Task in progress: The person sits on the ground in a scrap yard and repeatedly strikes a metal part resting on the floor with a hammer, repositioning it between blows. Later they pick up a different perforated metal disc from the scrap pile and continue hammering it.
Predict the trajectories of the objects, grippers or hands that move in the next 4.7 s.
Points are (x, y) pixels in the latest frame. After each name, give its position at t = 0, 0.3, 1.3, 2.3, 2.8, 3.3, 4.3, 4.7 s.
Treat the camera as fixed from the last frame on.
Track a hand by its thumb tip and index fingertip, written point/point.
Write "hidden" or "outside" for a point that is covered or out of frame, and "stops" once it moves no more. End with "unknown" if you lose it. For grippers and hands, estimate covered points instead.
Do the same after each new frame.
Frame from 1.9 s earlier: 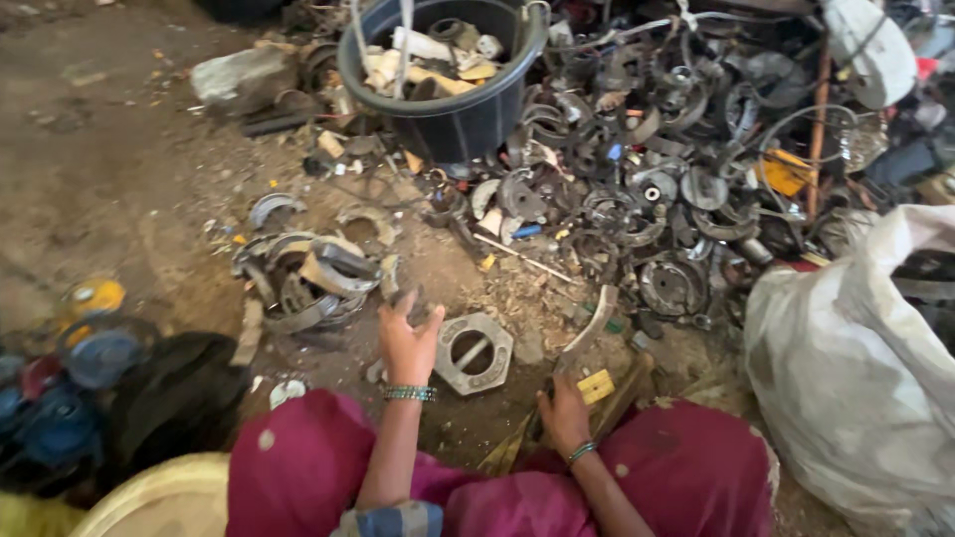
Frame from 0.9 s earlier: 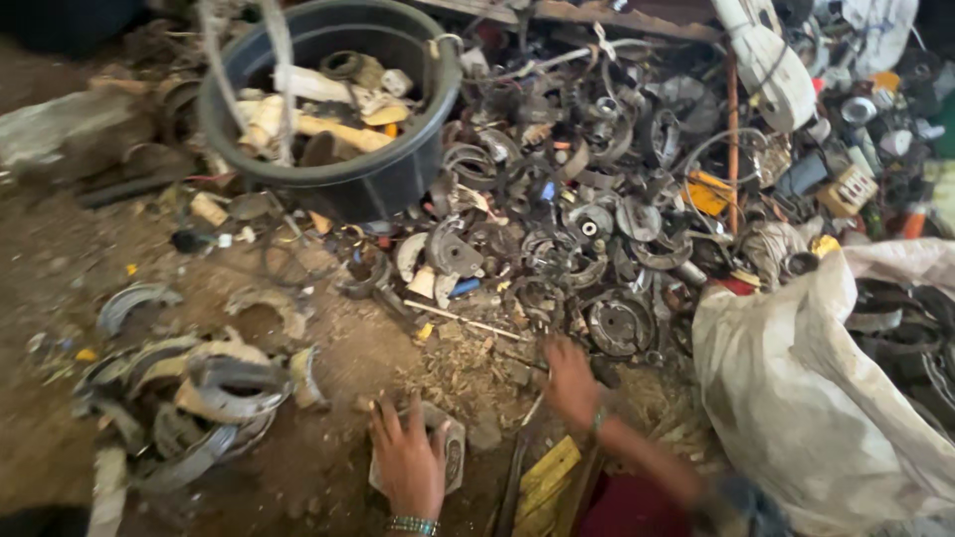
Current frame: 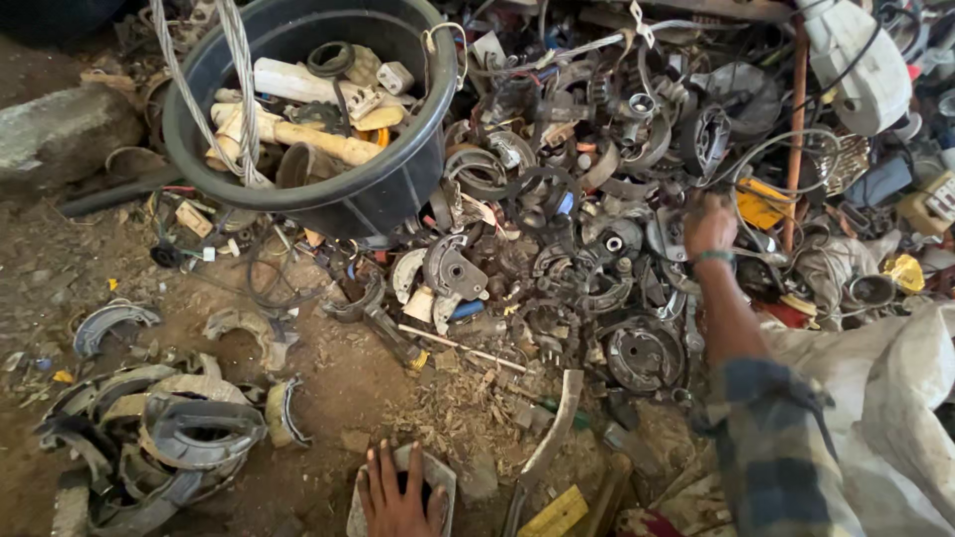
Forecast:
white-rimmed perforated disc: hidden hidden hidden (584, 236) (517, 293) stops
dark toothed perforated disc: hidden hidden hidden (615, 94) (606, 82) (571, 162) (490, 344) (490, 344)
dark curved brake shoe: hidden hidden hidden hidden hidden hidden (701, 143) (647, 177)
grey curved brake shoe: (701, 246) (650, 226) hidden hidden hidden hidden hidden hidden
left hand: (441, 483)/(415, 446) (444, 484)/(417, 447) (451, 483)/(424, 445) (457, 490)/(428, 449) (460, 499)/(428, 461) (460, 503)/(428, 461) (446, 505)/(419, 465) (445, 498)/(415, 460)
right hand: (690, 201)/(699, 193) (684, 213)/(690, 204) (611, 243)/(626, 222) (621, 232)/(615, 216) (601, 129)/(596, 87) (635, 105)/(640, 88) (680, 175)/(722, 142) (633, 203)/(650, 202)

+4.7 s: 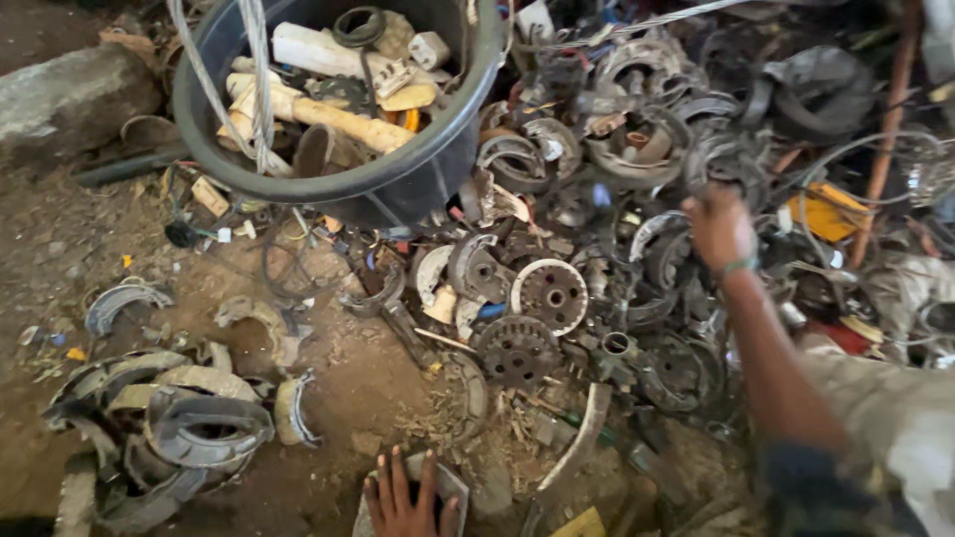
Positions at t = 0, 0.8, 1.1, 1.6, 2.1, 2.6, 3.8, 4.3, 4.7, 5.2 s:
dark curved brake shoe: (706, 170) (555, 249) stops
left hand: (457, 494)/(430, 454) (454, 500)/(429, 458) (456, 495)/(430, 453) (456, 480)/(431, 438) (462, 484)/(436, 442) (465, 474)/(439, 433) (460, 479)/(434, 438) (465, 467)/(440, 422) (472, 438)/(440, 397) (493, 407)/(469, 401)
right hand: (683, 199)/(702, 198) (755, 248)/(768, 228) (742, 303)/(757, 294) (704, 303)/(735, 297) (699, 295)/(730, 290) (734, 318)/(742, 313) (684, 314)/(708, 301) (685, 300)/(706, 290) (625, 423)/(628, 406) (551, 442)/(554, 426)

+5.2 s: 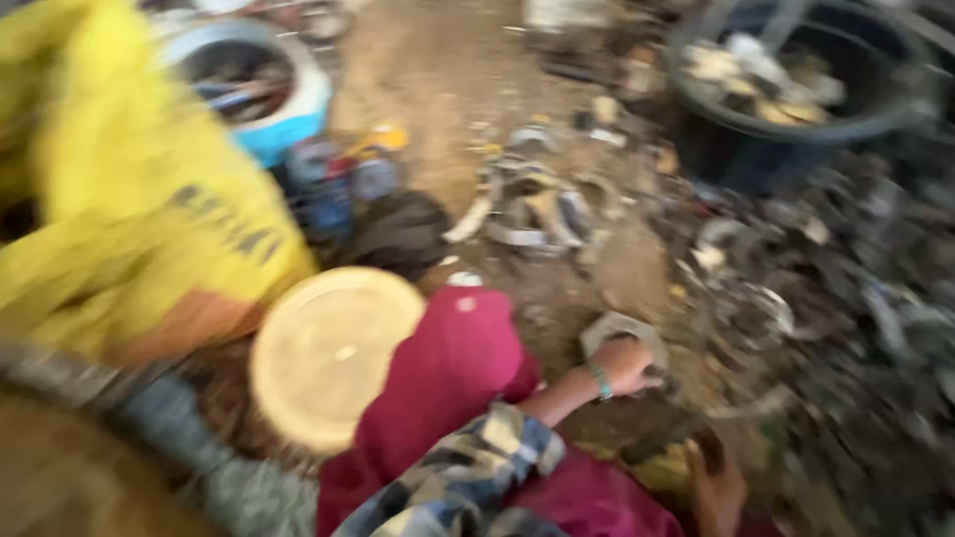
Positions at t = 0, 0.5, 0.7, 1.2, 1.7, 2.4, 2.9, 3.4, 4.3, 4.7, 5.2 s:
left hand: (659, 386)/(640, 371) (462, 194)/(450, 201) (372, 161)/(331, 160) (585, 215)/(547, 170) (633, 372)/(630, 327) (631, 400)/(630, 355) (639, 399)/(634, 357) (629, 402)/(630, 357) (627, 413)/(628, 366) stops
right hand: (691, 442)/(696, 436) (679, 432)/(682, 420) (666, 428)/(671, 417) (635, 460)/(641, 451) (578, 478)/(587, 465) outside outside outside outside outside outside

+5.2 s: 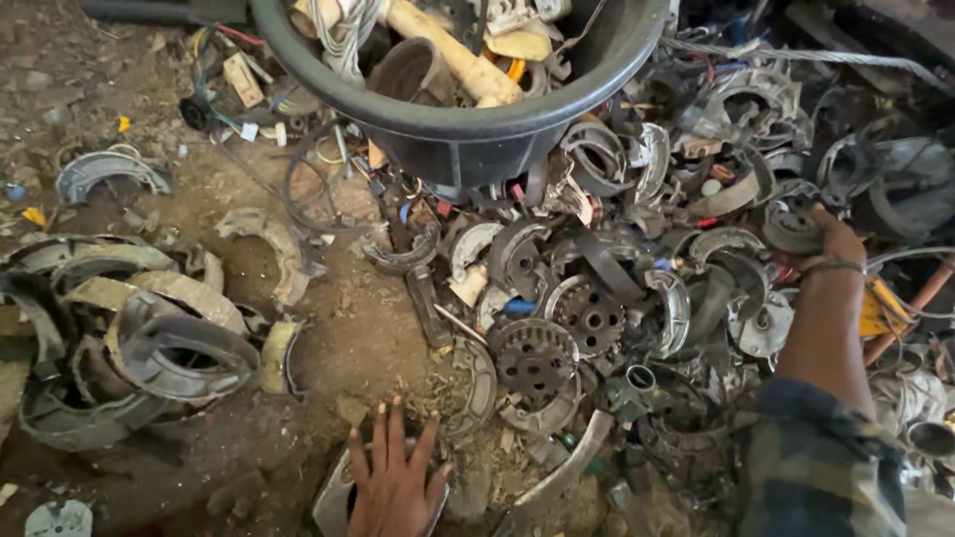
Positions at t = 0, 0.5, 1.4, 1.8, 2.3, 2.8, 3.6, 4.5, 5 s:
wooden-handled hammer: outside outside outside outside outside outside (584, 534) (427, 506) outside
silver perforated metal disc: (794, 221) (792, 213) (670, 228) (661, 281) (433, 385) (420, 374) (415, 375) (433, 373) (439, 368)
left hand: (448, 467)/(431, 414) (446, 461)/(428, 410) (457, 424)/(443, 377) (471, 394)/(457, 349) (371, 347)/(346, 315) (407, 410)/(406, 356) (429, 411)/(386, 338) (442, 424)/(406, 341) (444, 420)/(411, 335)
right hand: (814, 201)/(805, 205) (797, 195)/(801, 194) (654, 255)/(671, 242) (718, 296)/(694, 276) (482, 390)/(467, 378) (544, 467)/(580, 453) (606, 436)/(586, 428) (446, 476)/(472, 462) (637, 509)/(628, 500)

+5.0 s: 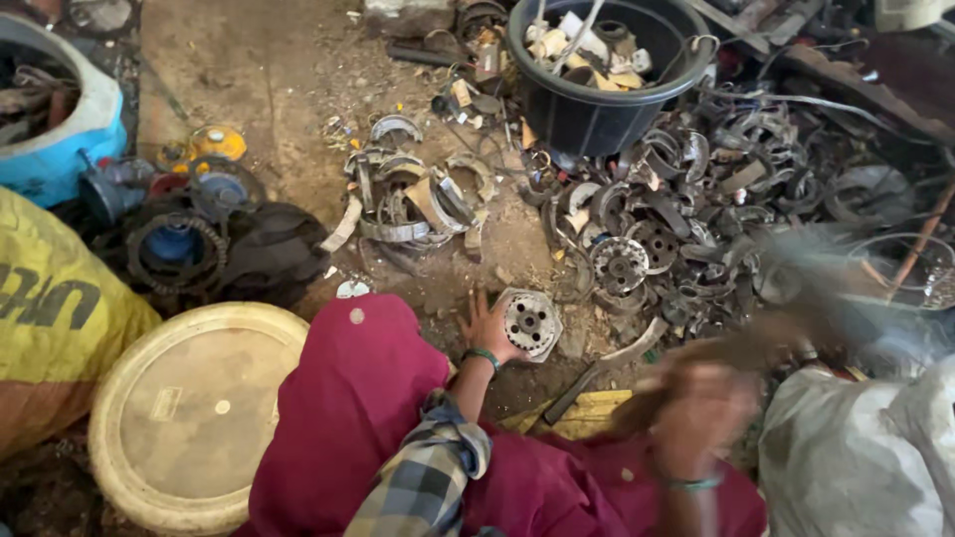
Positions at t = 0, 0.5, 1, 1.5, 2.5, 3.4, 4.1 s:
wooden-handled hammer: (776, 321) (558, 328) (824, 336) (871, 327) (601, 337) (578, 335) (623, 397)
silver perforated metal disc: (528, 321) (531, 322) (531, 322) (532, 319) (536, 321) hidden (561, 302)
left hand: (529, 360)/(510, 294) (531, 357)/(515, 290) (530, 358)/(509, 296) (532, 353)/(512, 291) (536, 349)/(517, 292) (477, 290)/(481, 247) (504, 333)/(494, 294)
right hand: (684, 369)/(678, 370) (567, 363)/(572, 370) (727, 364)/(740, 335) (778, 344)/(794, 325) (615, 360)/(614, 346) (576, 364)/(572, 389) (616, 424)/(592, 450)

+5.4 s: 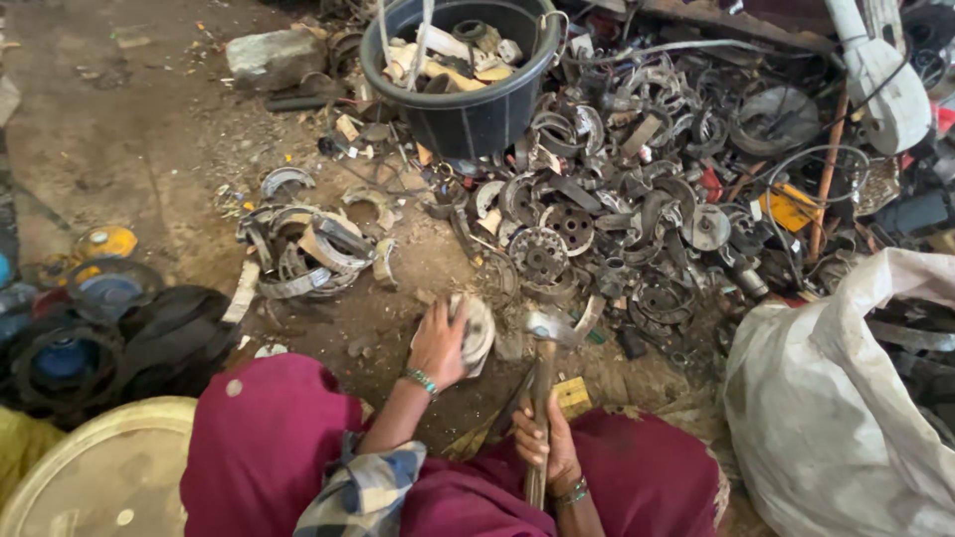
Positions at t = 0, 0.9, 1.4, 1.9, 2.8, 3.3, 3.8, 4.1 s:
wooden-handled hammer: (543, 373) (493, 346) (739, 277) (658, 212) (554, 330) (748, 283) (734, 252) (515, 334)
left hand: (466, 357)/(463, 296) (488, 366)/(449, 307) (493, 363)/(458, 305) (498, 364)/(461, 304) (494, 359)/(458, 304) (495, 365)/(459, 307) (492, 363)/(456, 305) (493, 357)/(455, 302)
right hand: (553, 396)/(533, 414) (494, 366)/(512, 364) (675, 308)/(647, 292) (621, 282)/(609, 270) (568, 340)/(567, 335) (680, 317)/(661, 312) (716, 283)/(694, 275) (555, 345)/(559, 338)

